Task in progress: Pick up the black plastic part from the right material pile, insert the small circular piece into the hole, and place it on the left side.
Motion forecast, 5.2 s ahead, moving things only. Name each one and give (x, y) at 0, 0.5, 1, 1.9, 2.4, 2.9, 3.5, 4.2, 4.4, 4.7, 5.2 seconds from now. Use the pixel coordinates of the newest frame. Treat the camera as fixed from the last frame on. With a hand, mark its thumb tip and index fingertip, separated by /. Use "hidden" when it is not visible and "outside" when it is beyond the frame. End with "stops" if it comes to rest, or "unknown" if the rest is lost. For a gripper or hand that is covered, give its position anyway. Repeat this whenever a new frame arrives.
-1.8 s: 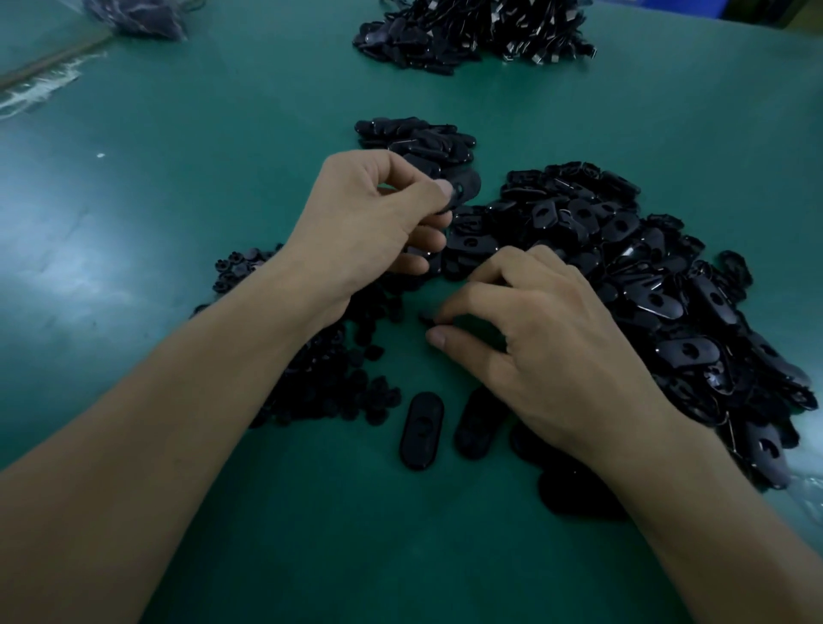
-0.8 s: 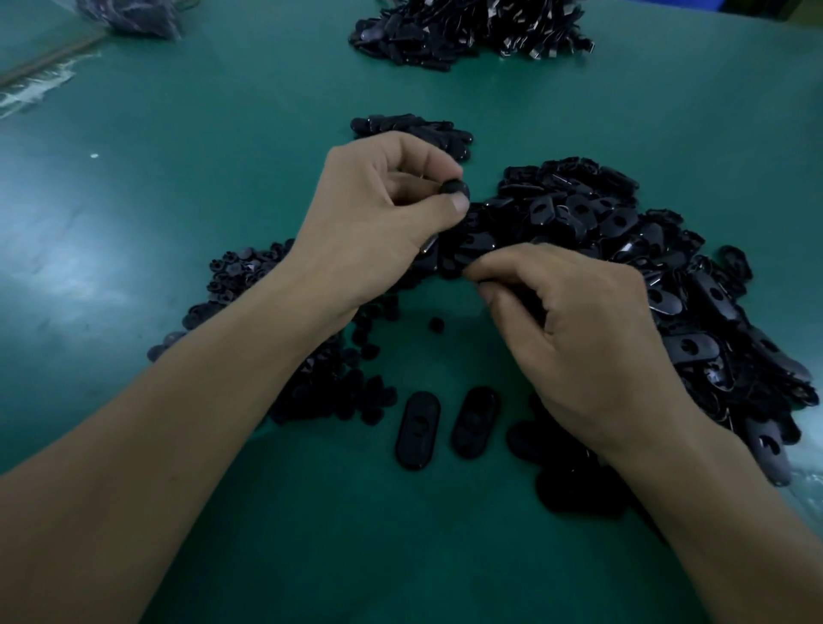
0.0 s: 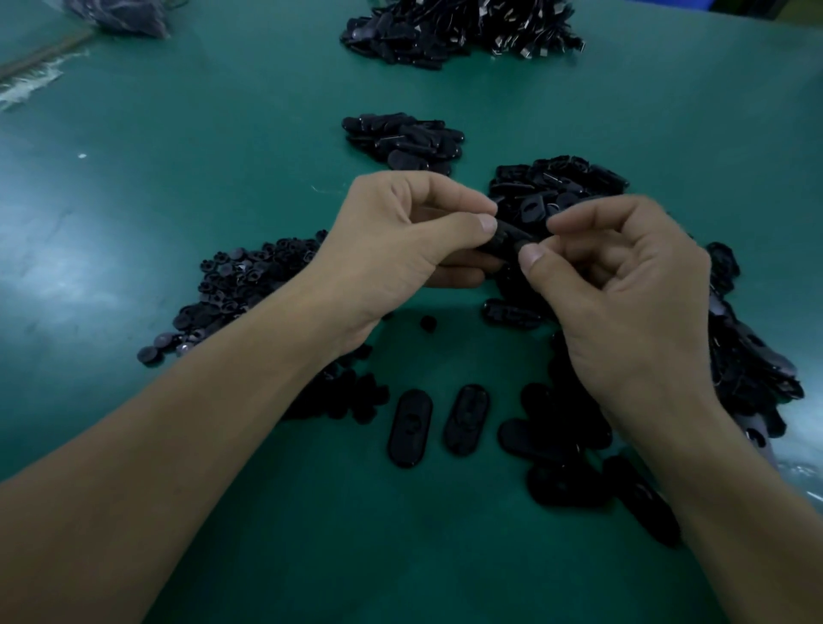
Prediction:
black oval plastic part: (509, 239) (513, 246) (505, 255) (496, 249) (506, 240) (509, 249) (492, 242) (397, 144) (398, 144) (395, 148) (389, 156)
black oval plastic part: (512, 313) (512, 313) (512, 313) (512, 313) (512, 313) (512, 313) (512, 313) (512, 313) (512, 313) (515, 291) (511, 262)
left hand: (489, 231)/(490, 223) (497, 239)/(503, 232) (494, 282)/(509, 248) (495, 264)/(507, 241) (505, 263)/(507, 218) (503, 272)/(511, 238) (489, 253)/(482, 230) (380, 143)/(372, 133) (380, 160)/(379, 145) (401, 138)/(404, 124) (496, 245)/(503, 252)
right hand: (522, 240)/(548, 222) (518, 246)/(564, 239) (508, 266)/(558, 271) (512, 255)/(528, 243) (511, 252)/(522, 239) (515, 263)/(527, 261) (514, 261)/(508, 226) (492, 310)/(495, 277) (508, 314)/(502, 288) (517, 290)/(503, 279) (521, 261)/(516, 239)

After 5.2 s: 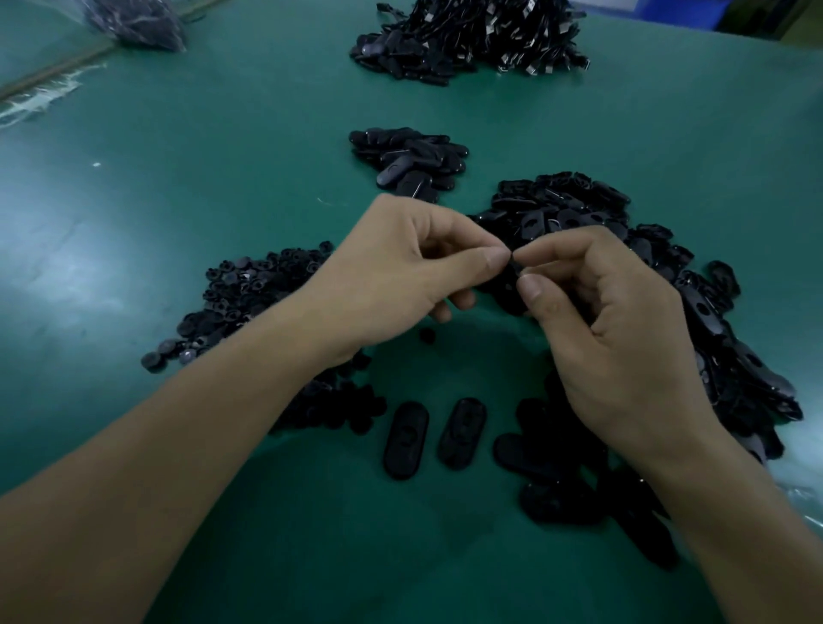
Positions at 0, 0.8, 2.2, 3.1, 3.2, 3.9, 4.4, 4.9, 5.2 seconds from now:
black oval plastic part: (509, 277) (460, 215) (494, 250) (509, 254) (509, 256) (518, 264) (514, 275) (502, 274) (514, 271)
left hand: (495, 259)/(503, 266) (447, 211)/(442, 223) (473, 268)/(482, 244) (482, 265)/(500, 243) (484, 265)/(499, 242) (499, 276)/(518, 247) (497, 282)/(525, 260) (497, 283)/(526, 264) (500, 278)/(527, 254)
right hand: (520, 275)/(514, 254) (432, 353)/(414, 316) (522, 256)/(531, 244) (528, 252)/(539, 237) (529, 253)/(540, 239) (532, 264)/(592, 255) (520, 278)/(570, 273) (517, 281)/(580, 286) (524, 278)/(596, 284)

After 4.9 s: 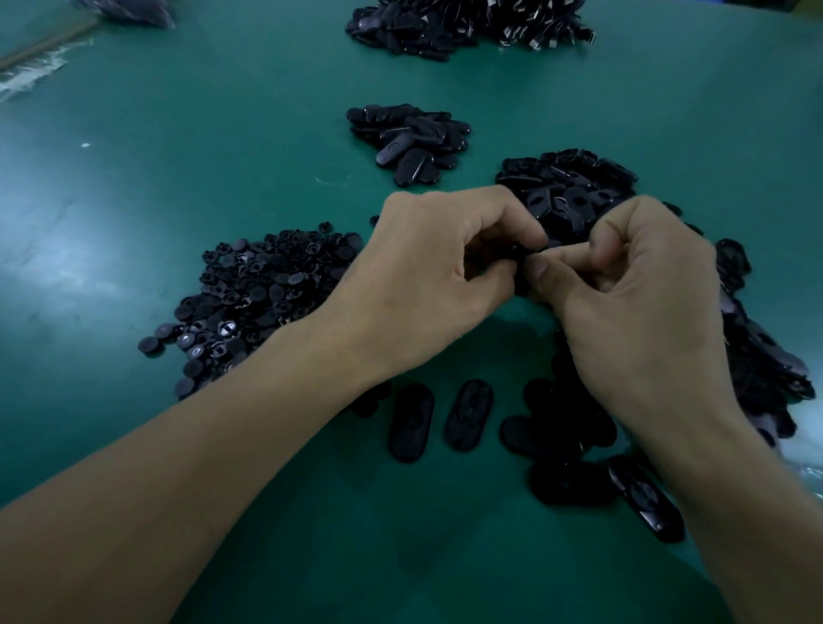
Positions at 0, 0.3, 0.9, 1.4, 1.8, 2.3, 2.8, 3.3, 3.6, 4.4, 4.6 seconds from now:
black oval plastic part: (512, 253) (524, 250) (493, 244) (513, 231) (518, 237) (520, 244) (509, 246) (409, 144) (404, 139) hidden hidden
left hand: (505, 264)/(535, 243) (508, 259)/(537, 232) (494, 253)/(515, 227) (508, 255)/(517, 224) (517, 263)/(519, 224) (515, 266)/(522, 233) (502, 260)/(504, 231) (405, 144)/(386, 128) (398, 145)/(380, 135) (440, 135)/(436, 136) (477, 186)/(470, 194)
right hand: (526, 261)/(594, 265) (533, 258)/(611, 262) (517, 252)/(551, 257) (526, 247)/(520, 208) (520, 255)/(532, 235) (526, 259)/(535, 250) (528, 258)/(520, 232) (534, 284)/(549, 237) (541, 280)/(562, 231) (543, 274)/(570, 236) (547, 270)/(576, 235)

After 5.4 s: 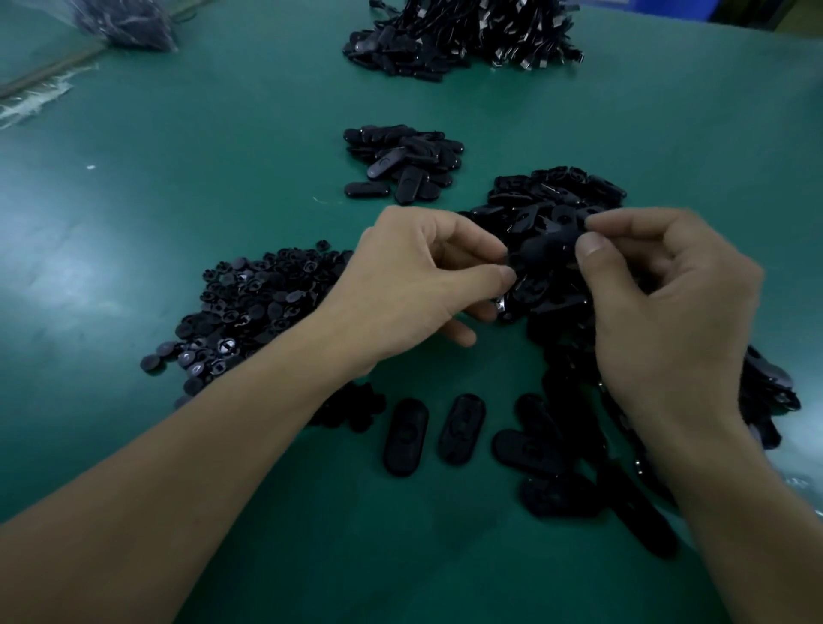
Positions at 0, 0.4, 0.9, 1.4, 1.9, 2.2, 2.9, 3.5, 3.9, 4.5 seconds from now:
black oval plastic part: (547, 251) (531, 249) (476, 205) (405, 167) (431, 193) (447, 214) (466, 247) (495, 257) (497, 256) (509, 260)
small black circular piece: hidden hidden hidden (385, 325) (424, 344) (428, 347) (477, 278) hidden hidden hidden
left hand: (507, 280)/(505, 271) (506, 269)/(514, 254) (470, 212)/(472, 211) (417, 165)/(409, 154) (437, 199)/(433, 182) (449, 220)/(440, 195) (466, 249)/(462, 222) (491, 265)/(483, 246) (488, 263)/(487, 246) (501, 270)/(506, 251)
right hand: (585, 230)/(586, 221) (566, 230)/(576, 221) (508, 257)/(513, 218) (404, 343)/(382, 303) (425, 341)/(415, 333) (426, 345)/(422, 339) (488, 274)/(470, 280) (501, 263)/(513, 261) (514, 257)/(512, 249) (513, 267)/(551, 255)

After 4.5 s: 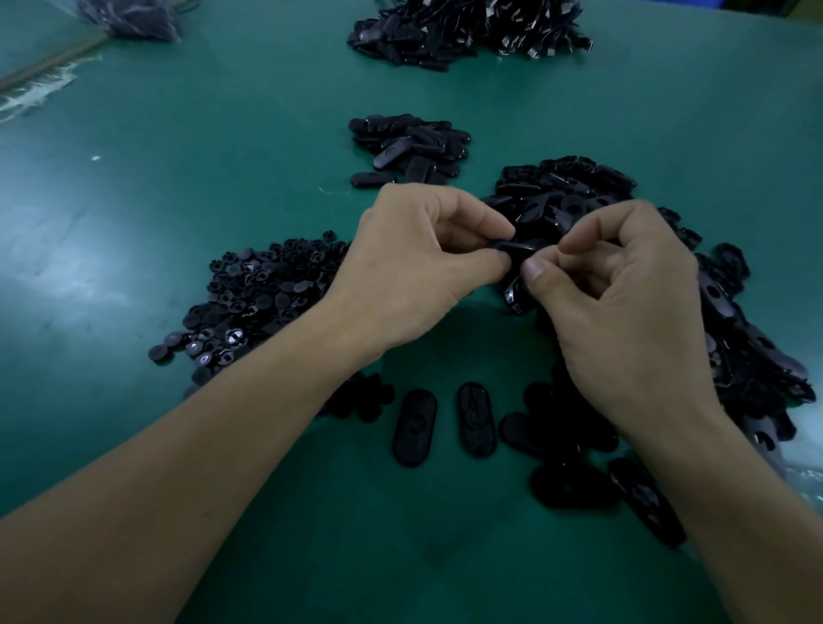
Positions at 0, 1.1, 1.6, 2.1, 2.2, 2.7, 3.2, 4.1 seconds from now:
black oval plastic part: (519, 250) (507, 254) (508, 249) (506, 255) (507, 256) (506, 256) (444, 154) hidden
left hand: (510, 261)/(516, 240) (500, 268)/(516, 222) (511, 270)/(510, 238) (511, 273)/(516, 246) (510, 273)/(516, 246) (514, 260)/(517, 238) (438, 144)/(440, 140) (495, 208)/(506, 205)
right hand: (523, 257)/(563, 244) (511, 264)/(513, 226) (519, 262)/(518, 242) (517, 265)/(518, 248) (518, 265)/(520, 251) (525, 267)/(515, 238) (533, 275)/(532, 256) (540, 290)/(530, 273)

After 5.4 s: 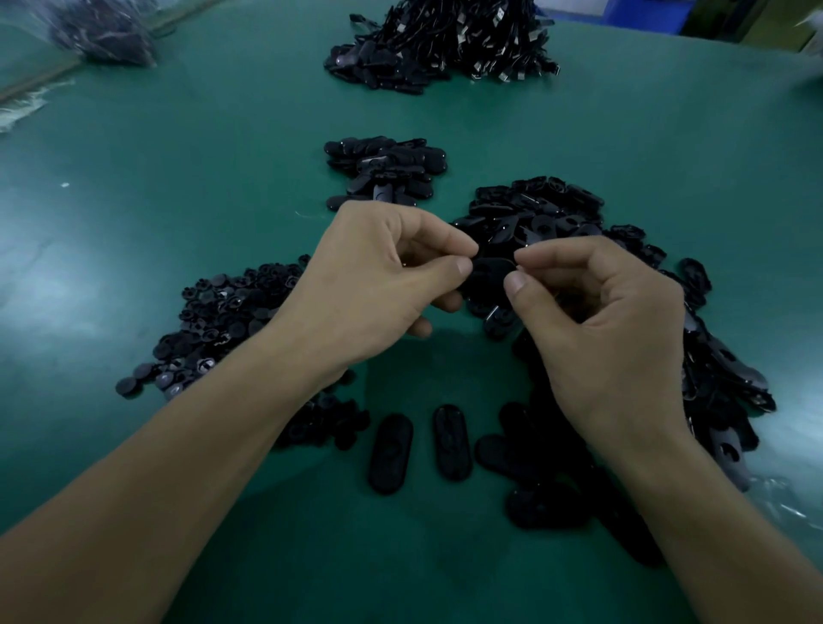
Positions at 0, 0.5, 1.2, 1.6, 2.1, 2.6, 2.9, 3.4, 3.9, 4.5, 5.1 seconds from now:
black oval plastic part: (491, 272) (426, 210) (421, 215) (425, 225) (457, 253) (486, 256) (495, 264) (500, 269) (476, 273) (484, 263) (486, 273)
small black circular piece: hidden hidden (414, 350) (463, 312) (487, 281) hidden hidden hidden hidden hidden hidden
left hand: (463, 263)/(474, 259) (421, 211)/(433, 209) (433, 213)/(428, 204) (433, 222)/(440, 193) (456, 241)/(459, 229) (464, 247)/(469, 239) (480, 260)/(488, 250) (487, 270)/(500, 254) (489, 283)/(493, 254) (488, 282)/(491, 248) (491, 291)/(493, 258)
right hand: (508, 269)/(515, 254) (474, 292)/(465, 273) (417, 345)/(415, 340) (469, 294)/(457, 309) (493, 284)/(485, 272) (511, 264)/(507, 253) (503, 265)/(546, 248) (495, 276)/(538, 276) (496, 279)/(523, 298) (499, 277)/(496, 254) (498, 284)/(503, 268)

